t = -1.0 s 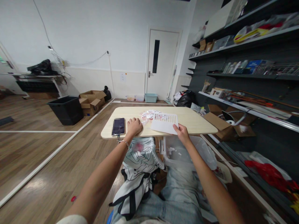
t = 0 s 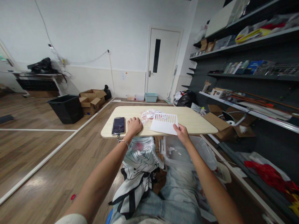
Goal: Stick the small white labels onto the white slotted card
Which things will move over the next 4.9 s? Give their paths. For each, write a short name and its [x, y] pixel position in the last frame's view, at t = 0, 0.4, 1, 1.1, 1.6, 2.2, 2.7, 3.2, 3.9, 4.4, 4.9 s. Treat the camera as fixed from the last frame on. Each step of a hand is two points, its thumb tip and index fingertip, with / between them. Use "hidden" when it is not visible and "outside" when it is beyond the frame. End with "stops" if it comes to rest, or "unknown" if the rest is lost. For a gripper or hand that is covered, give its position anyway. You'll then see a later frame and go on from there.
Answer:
right hand: [172, 124]/[171, 127] [173, 124]/[170, 126] [173, 124]/[170, 125] [173, 124]/[170, 125] [172, 125]/[169, 127] [172, 125]/[168, 126] [171, 125]/[167, 126] [170, 126]/[167, 126] [168, 127]/[167, 130] stops

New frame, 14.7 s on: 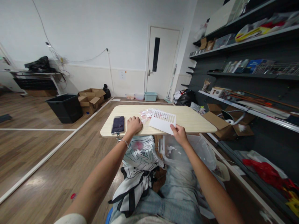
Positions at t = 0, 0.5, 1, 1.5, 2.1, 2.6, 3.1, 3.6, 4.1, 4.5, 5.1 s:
white slotted card: [163, 121] [162, 123] [161, 123] [161, 123] [160, 125] stops

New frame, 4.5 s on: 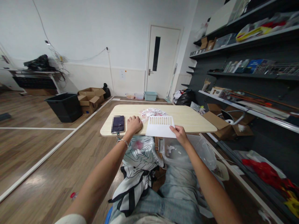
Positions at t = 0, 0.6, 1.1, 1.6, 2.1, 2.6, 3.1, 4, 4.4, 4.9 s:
white slotted card: [160, 126] [161, 126] [161, 127] [161, 127] [165, 123] stops
right hand: [168, 126]/[173, 133] [170, 126]/[175, 133] [170, 127]/[176, 133] [170, 126]/[175, 133] [173, 123]/[176, 131] [172, 123]/[178, 131] [171, 124]/[177, 131] [175, 122]/[178, 130] stops

